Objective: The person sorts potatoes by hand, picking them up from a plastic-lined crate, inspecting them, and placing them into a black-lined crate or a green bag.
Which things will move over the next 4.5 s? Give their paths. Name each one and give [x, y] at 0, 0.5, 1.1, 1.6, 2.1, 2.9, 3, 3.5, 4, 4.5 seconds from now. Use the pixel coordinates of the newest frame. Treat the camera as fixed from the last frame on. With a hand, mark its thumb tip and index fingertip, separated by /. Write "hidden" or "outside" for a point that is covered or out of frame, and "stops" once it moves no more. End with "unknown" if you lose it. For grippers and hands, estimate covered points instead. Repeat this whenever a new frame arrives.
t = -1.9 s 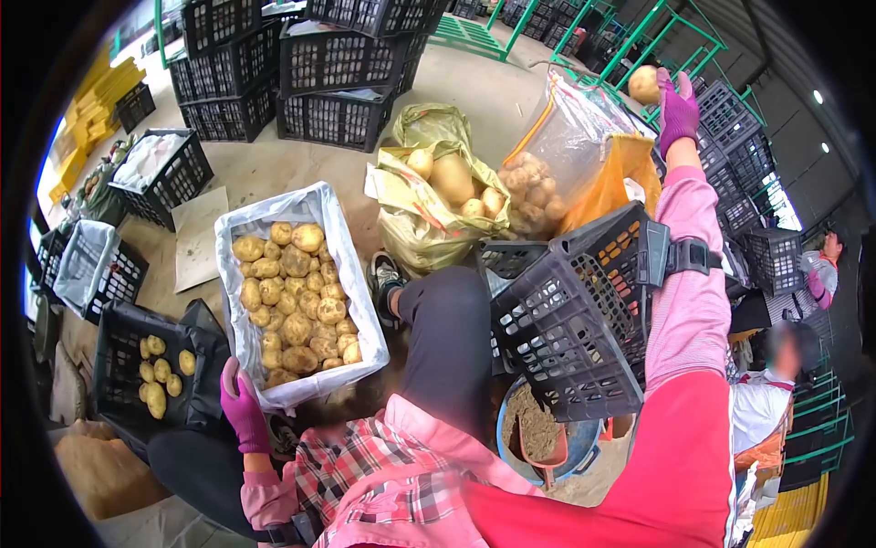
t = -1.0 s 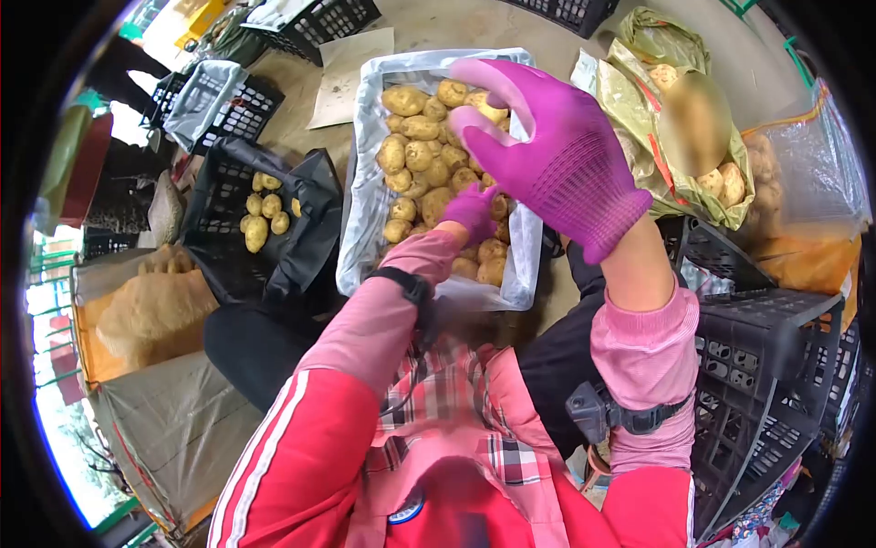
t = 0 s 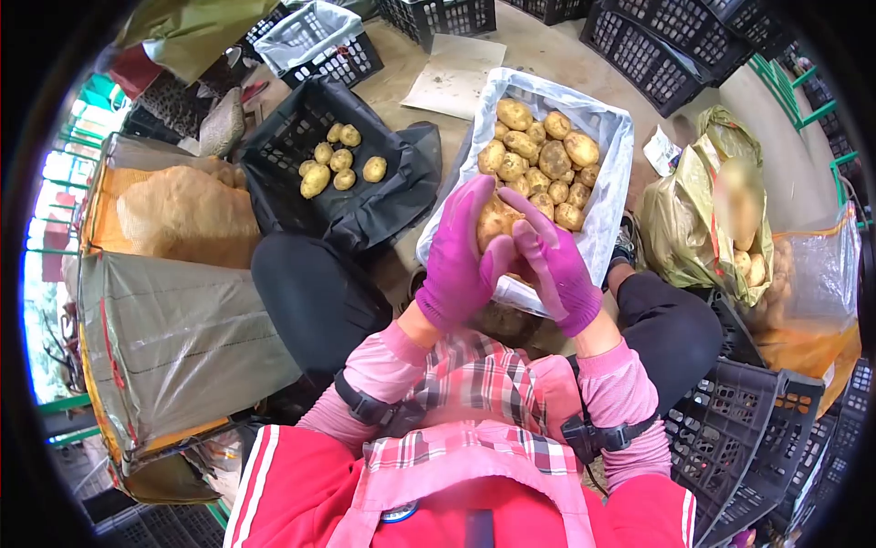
round brownish potato: [498, 223] [500, 213] [493, 206] [499, 207] [498, 213] [349, 207] stops
left hand: [515, 243]/[485, 182] [471, 190]/[518, 203] [458, 187]/[515, 197] [525, 242]/[487, 166] [493, 204]/[481, 171] [474, 172]/[461, 160] [510, 176]/[485, 161] [511, 161]/[476, 166] [494, 152]/[481, 167] [457, 139]/[510, 146]
right hand: [513, 227]/[504, 201] [504, 236]/[539, 171] [522, 222]/[524, 174] [526, 221]/[531, 174] [518, 217]/[523, 179] [660, 150]/[650, 124] [653, 167]/[646, 134] [607, 186]/[605, 150] [559, 219]/[555, 183] [562, 218]/[567, 173]

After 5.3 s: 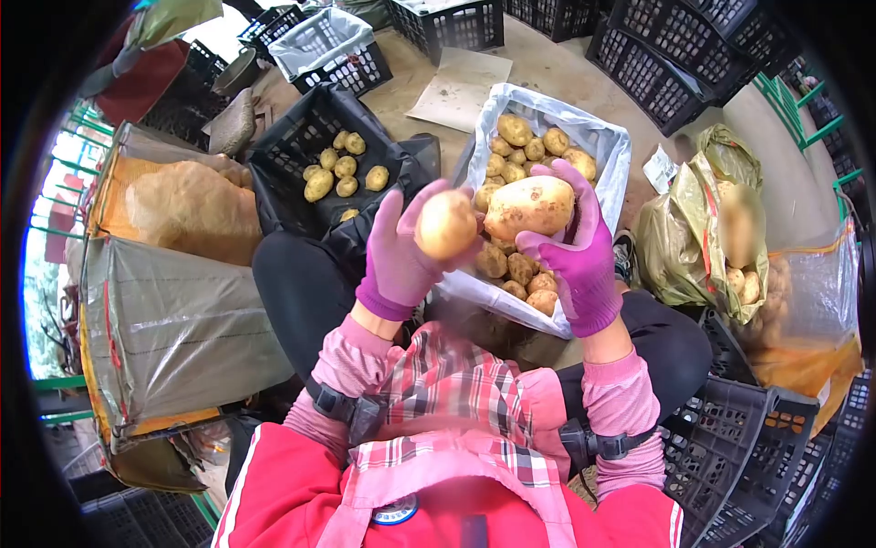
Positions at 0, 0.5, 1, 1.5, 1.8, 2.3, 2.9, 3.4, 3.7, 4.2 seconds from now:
oblong yellow potato: [528, 207] [510, 207] [509, 209] [502, 206] [422, 182] [329, 206] stops
oval dirt-patched potato: [446, 225] [489, 283] [468, 280] [483, 267] [431, 235] [490, 207] [486, 203] [506, 221] stops
left hand: [392, 195]/[445, 178] [495, 219]/[497, 186] [462, 204]/[484, 201] [510, 240]/[485, 179] [402, 187]/[429, 188] [481, 199]/[477, 177] [499, 232]/[483, 183] [517, 255]/[500, 190] [510, 246]/[484, 186] [465, 184]/[482, 181]
right hand: [516, 238]/[555, 166] [518, 225]/[541, 164] [511, 230]/[530, 163] [506, 212]/[525, 178] [525, 203]/[527, 181] [488, 230]/[505, 190] [498, 225]/[507, 184] [544, 194]/[521, 190] [524, 205]/[517, 185] [508, 225]/[514, 179]

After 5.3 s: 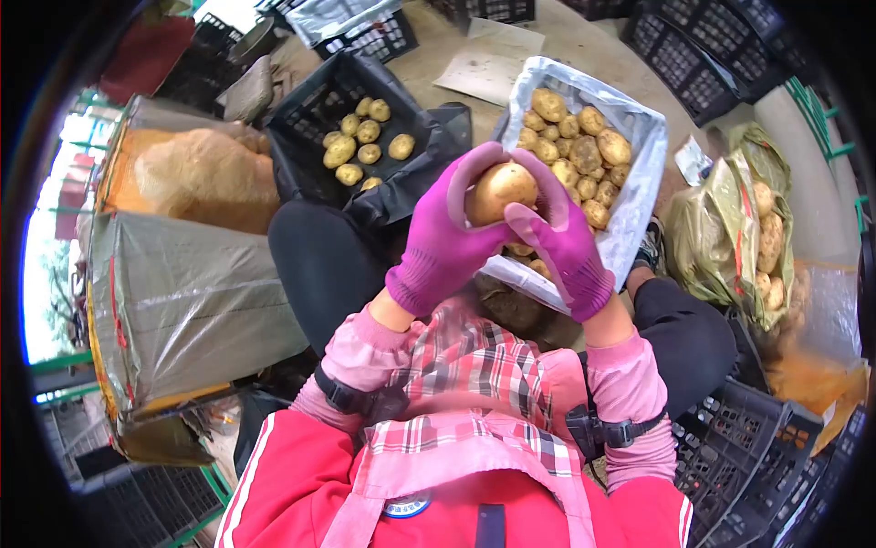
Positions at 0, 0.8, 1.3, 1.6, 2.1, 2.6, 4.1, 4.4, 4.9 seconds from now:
very large blotchy potato: hidden hidden hidden hidden hidden [549, 158] [548, 131] [539, 132] [539, 128]
left hand: [515, 226]/[500, 152] [496, 229]/[491, 192] [533, 219]/[527, 204] [551, 217]/[544, 204] [521, 218]/[512, 205] [536, 172]/[514, 115] [515, 94]/[521, 97] [509, 103]/[515, 105] [505, 106]/[520, 108]

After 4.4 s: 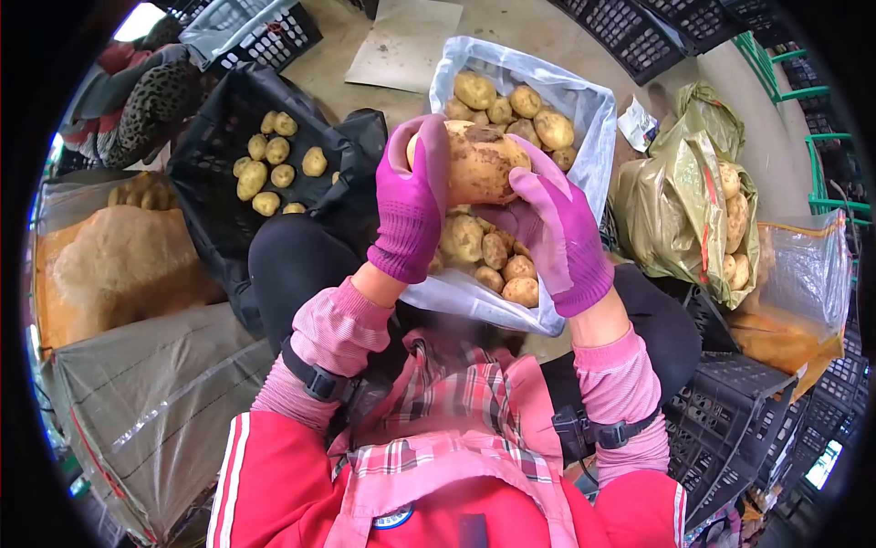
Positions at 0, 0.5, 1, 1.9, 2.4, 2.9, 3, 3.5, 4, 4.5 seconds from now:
very large blotchy potato: [475, 163] [474, 154] [501, 167] [497, 176] [497, 181] [785, 273] [770, 288] [752, 245] hidden hidden
left hand: [432, 129]/[439, 124] [427, 130]/[445, 121] [496, 164]/[473, 122] [489, 196]/[472, 138] [465, 144]/[480, 137] [664, 200]/[637, 160] [715, 201]/[679, 160] [696, 168]/[693, 161] [728, 162]/[722, 155] [739, 167]/[741, 166]
right hand: [527, 172]/[507, 143] [498, 187]/[509, 133] [483, 205]/[533, 142] [543, 176]/[539, 151] [503, 189]/[521, 153] [793, 282]/[797, 272] [772, 283]/[783, 288] [734, 245]/[773, 243] [744, 292]/[758, 300] [752, 304]/[756, 307]

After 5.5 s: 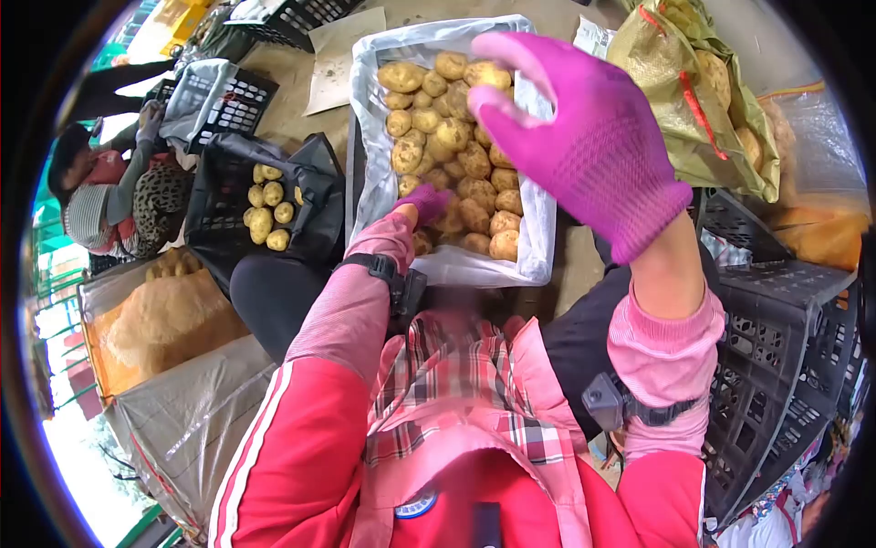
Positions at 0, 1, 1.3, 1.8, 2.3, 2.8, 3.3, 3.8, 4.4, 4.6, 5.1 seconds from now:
large yellow potato: hidden [374, 150] [357, 146] [361, 149] [374, 152] [374, 139] [383, 137] [396, 143] [385, 143] [390, 141] [348, 166]
left hand: [452, 195]/[436, 193] [379, 173]/[343, 108] [361, 157]/[331, 114] [347, 136]/[357, 124] [350, 137]/[367, 126] [332, 130]/[374, 119] [344, 136]/[387, 124] [387, 168]/[372, 118] [396, 176]/[370, 111] [417, 173]/[375, 116] [394, 200]/[355, 134]
right hand: [486, 80]/[488, 34] [378, 174]/[401, 113] [364, 147]/[385, 112] [355, 180]/[373, 112] [371, 182]/[377, 118] [366, 153]/[374, 106] [377, 129]/[393, 89] [414, 84]/[416, 91] [386, 114]/[395, 103] [359, 122]/[367, 106] [328, 155]/[335, 107]

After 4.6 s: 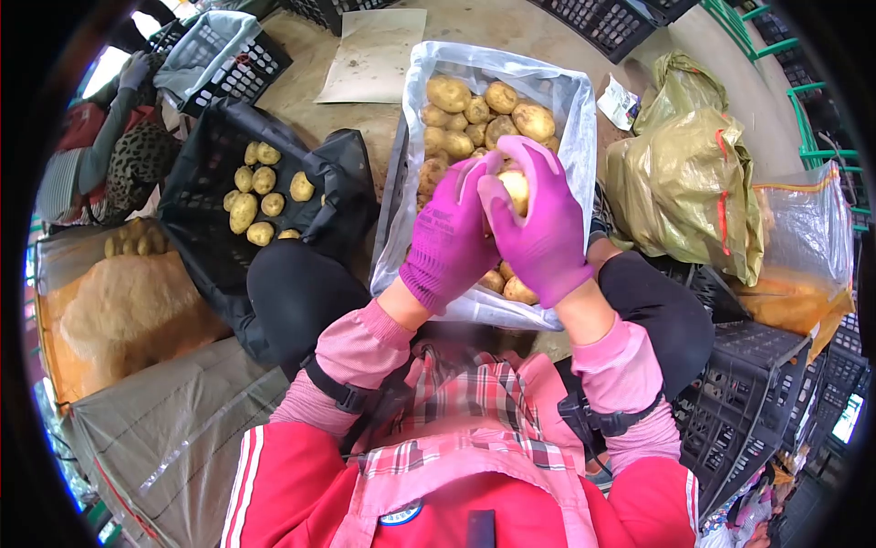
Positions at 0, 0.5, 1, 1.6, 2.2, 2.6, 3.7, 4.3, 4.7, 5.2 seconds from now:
large yellow potato: [512, 190] [473, 207] [276, 229] hidden hidden hidden hidden hidden hidden hidden
medium dirt-speckled potato: hidden hidden hidden hidden [450, 203] [443, 207] [460, 188] [469, 197] [458, 183] [441, 184]
left hand: [507, 222]/[498, 157] [503, 253]/[472, 168] [309, 228]/[302, 215] [485, 256]/[475, 242] [449, 205]/[445, 172] [445, 200]/[442, 180] [422, 171]/[452, 176] [445, 195]/[463, 170] [442, 204]/[444, 154] [434, 184]/[430, 156]
right hand: [508, 168]/[505, 148] [482, 196]/[487, 140] [571, 126]/[525, 111] [682, 193]/[660, 161] [501, 241]/[515, 165] [445, 246]/[449, 172] [459, 215]/[473, 150] [490, 180]/[487, 155] [487, 193]/[472, 149] [450, 220]/[459, 147]

